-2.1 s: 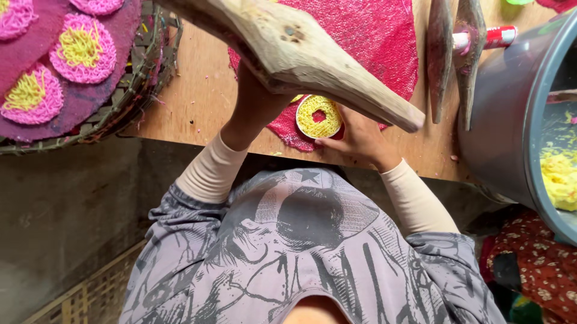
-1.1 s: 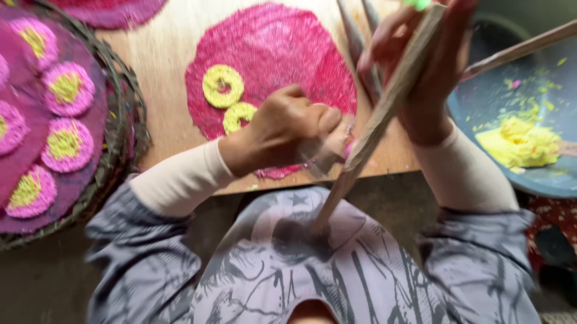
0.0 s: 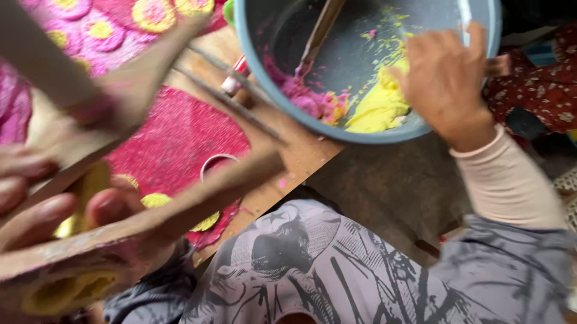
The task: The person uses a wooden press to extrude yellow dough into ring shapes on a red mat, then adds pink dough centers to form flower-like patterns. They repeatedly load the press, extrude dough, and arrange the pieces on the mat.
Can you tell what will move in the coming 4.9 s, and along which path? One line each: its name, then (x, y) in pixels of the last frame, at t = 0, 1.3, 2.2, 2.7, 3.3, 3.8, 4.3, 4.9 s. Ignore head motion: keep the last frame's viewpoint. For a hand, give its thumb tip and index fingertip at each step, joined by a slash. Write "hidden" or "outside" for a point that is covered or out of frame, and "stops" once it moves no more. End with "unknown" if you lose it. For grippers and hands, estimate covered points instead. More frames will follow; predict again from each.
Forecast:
wooden press plunger with white pipe: (95, 112) (101, 91) (95, 145) (123, 109) (63, 121) outside outside outside
wooden press barrel with brass tube: (77, 270) (119, 253) (141, 273) (203, 172) (143, 138) (56, 171) (20, 208) (2, 149)
wooden spatula with yellow dough: (494, 67) (429, 93) (423, 90) (410, 90) (234, 163) (30, 176) (147, 164) (189, 177)
lump of yellow dough: (380, 103) (373, 138) (371, 137) (371, 119) (394, 91) stops
left hand: (127, 207)/(65, 201) (137, 229)/(87, 254) (153, 233)/(113, 262) (201, 154)/(163, 169) (127, 108)/(92, 106) (58, 143)/(35, 130) outside outside
right hand: (393, 74)/(411, 52) (396, 128)/(401, 123) (387, 123)/(388, 114) (428, 94)/(420, 88) (249, 148)/(227, 133) (157, 164)/(109, 148) (216, 146)/(187, 133) (238, 162)/(213, 149)

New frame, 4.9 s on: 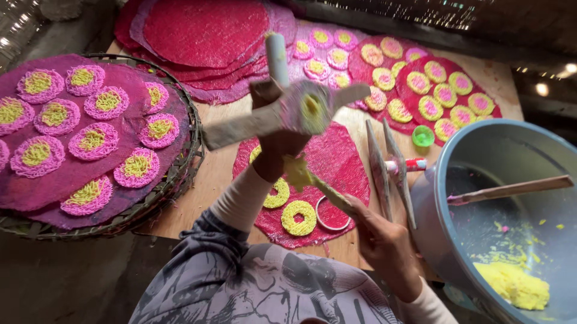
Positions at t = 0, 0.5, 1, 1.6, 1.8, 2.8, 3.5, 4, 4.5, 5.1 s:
wooden press plunger with white pipe: (279, 83) (305, 128) (321, 216) (404, 210) (385, 222) (435, 197) (391, 195) (363, 202) (358, 210) (337, 200)
wooden press barrel with brass tube: (305, 108) (219, 117) (281, 140) (302, 198) (312, 217) (388, 178) (352, 187) (335, 206) (333, 216) (318, 204)
wooden spatula with yellow dough: (341, 200) (540, 299) (515, 309) stops
left hand: (316, 102)/(308, 85) (263, 102)/(253, 78) (325, 152)/(331, 132) (315, 198)/(307, 181) (319, 228)/(312, 213) (254, 137)/(249, 135) unknown
right hand: (361, 220)/(359, 198) (542, 298)/(554, 299) (357, 200)/(295, 192) (381, 234)/(418, 185) (356, 252)/(387, 199) (391, 239)/(368, 193) (401, 241)/(373, 224) (389, 224)/(370, 236) (384, 234)/(386, 265) (355, 225)/(372, 250)

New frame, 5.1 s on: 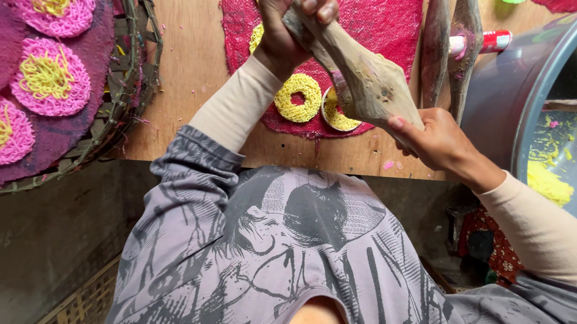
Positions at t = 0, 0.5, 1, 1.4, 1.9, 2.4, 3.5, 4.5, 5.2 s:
wooden press plunger with white pipe: (374, 86) (439, 106) (314, 31) (281, 40) (295, 41) (468, 105) outside outside hidden
wooden press barrel with brass tube: (347, 90) (398, 98) (270, 56) (240, 63) (242, 62) (418, 109) (461, 177) (560, 66) (555, 58)
white ring mold: (342, 109) (342, 109) (342, 106) (347, 103) (351, 81) (358, 49) stops
wooden spatula with yellow dough: (568, 227) (568, 227) (568, 227) (568, 227) (568, 227) (568, 227) (540, 225) (536, 232) (519, 235)
lump of yellow dough: (548, 183) (548, 183) (548, 183) (548, 183) (548, 183) (548, 183) (548, 183) (469, 184) (495, 187)
left hand: outside/(300, 9) (365, 42)/(388, 45) (332, 63)/(325, 35) (303, 71)/(287, 37) (301, 59)/(281, 22) (411, 94)/(411, 84) (470, 187)/(517, 83) outside (570, 94)/outside
right hand: (393, 120)/(404, 145) (447, 142)/(433, 159) (336, 134)/(359, 81) (345, 124)/(364, 71) (393, 37)/outside outside (500, 184)/(539, 175) (556, 239)/(553, 236) (503, 226)/(498, 215)

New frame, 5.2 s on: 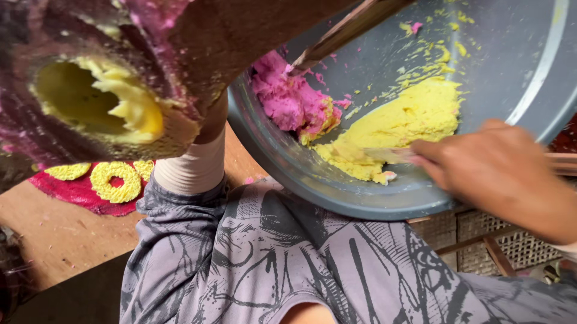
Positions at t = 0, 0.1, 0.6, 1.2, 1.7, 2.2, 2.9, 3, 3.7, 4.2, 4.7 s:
wooden press plunger with white pipe: hidden hidden hidden hidden hidden outside (25, 2) outside outside (146, 54) (252, 49)
wooden press barrel with brass tube: (99, 95) (84, 104) (118, 85) (77, 140) (68, 182) (155, 154) (151, 54) (125, 55) outside outside (16, 30)
wooden spatula with yellow dough: (469, 159) (458, 159) (463, 124) (469, 160) (441, 172) (439, 118) (237, 125) (231, 133) (242, 88) (431, 121) (431, 121)
lump of yellow dough: (397, 126) (396, 128) (389, 130) (397, 124) (383, 128) (373, 104) (412, 99) stops
left hand: (225, 75)/(131, 23) (217, 82)/(123, 31) (255, 58)/(178, 9) (173, 76)/(80, 39) (144, 63)/(52, 32) (148, 134)/(51, 152) (175, 30)/(125, 23) (131, 18)/outside outside outside (88, 39)/(56, 17)
right hand: (426, 167)/(425, 152) (452, 163)/(455, 154) (420, 137)/(421, 124) (466, 164)/(456, 151) (440, 173)/(438, 162) (452, 128)/(453, 109) (248, 86)/(220, 57) (248, 102)/(214, 71) (295, 104)/(292, 83) (357, 45)/(380, 4) (254, 64)/(237, 33)

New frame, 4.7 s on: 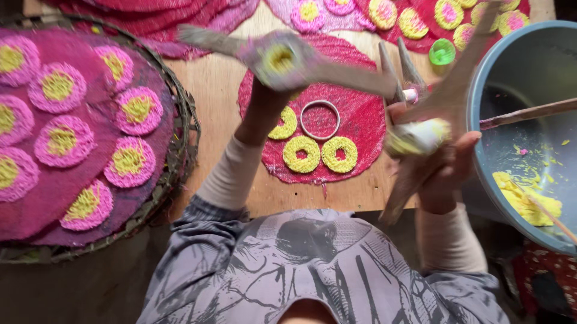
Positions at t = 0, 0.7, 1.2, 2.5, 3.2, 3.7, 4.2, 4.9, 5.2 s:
wooden press plunger with white pipe: (433, 131) (422, 168) (399, 163) (376, 113) (384, 113) (356, 115) (412, 98) (319, 48) (312, 39)
wooden press barrel with brass tube: (279, 61) (331, 167) (341, 171) (338, 127) (349, 123) (326, 129) (372, 105) (270, 75) (267, 70)
white ring mold: (319, 120) (319, 120) (319, 120) (319, 120) (319, 120) (319, 120) (319, 120) (315, 127) (319, 99)
left hand: (317, 83)/(309, 65) (344, 183)/(334, 163) (351, 181)/(344, 162) (259, 60)/(297, 59) (280, 60)/(304, 68) unknown
right hand: (447, 138)/(409, 119) (394, 203)/(444, 143) (374, 206)/(411, 136) (422, 146)/(412, 156) (416, 142)/(428, 154) (379, 135)/(399, 157) (431, 138)/(414, 140) (317, 151)/(323, 101) (314, 116)/(324, 76)

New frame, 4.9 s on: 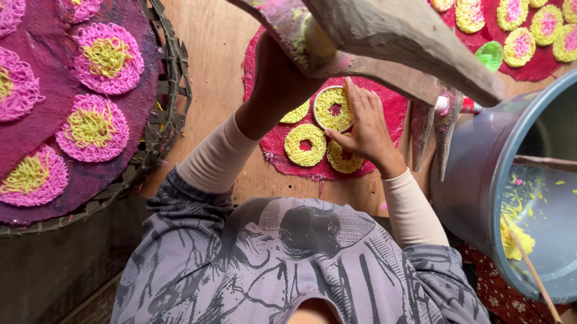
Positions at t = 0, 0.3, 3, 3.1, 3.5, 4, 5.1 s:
wooden press plunger with white pipe: (379, 22) (371, 5) (403, 41) (437, 25) outside outside (466, 159)
wooden press barrel with brass tube: (307, 40) (303, 31) (373, 50) (396, 34) outside (207, 17) (433, 127)
white ring mold: (335, 109) (347, 76) (338, 58) stops
left hand: (351, 62)/(325, 21) (341, 49)/(320, 20) unknown
right hand: (327, 131)/(350, 77) (333, 91)/(357, 45) (431, 51)/(432, 95) (457, 42)/(439, 93) (347, 34)/(360, 5) (341, 11)/(335, 9) (408, 196)/(404, 184)

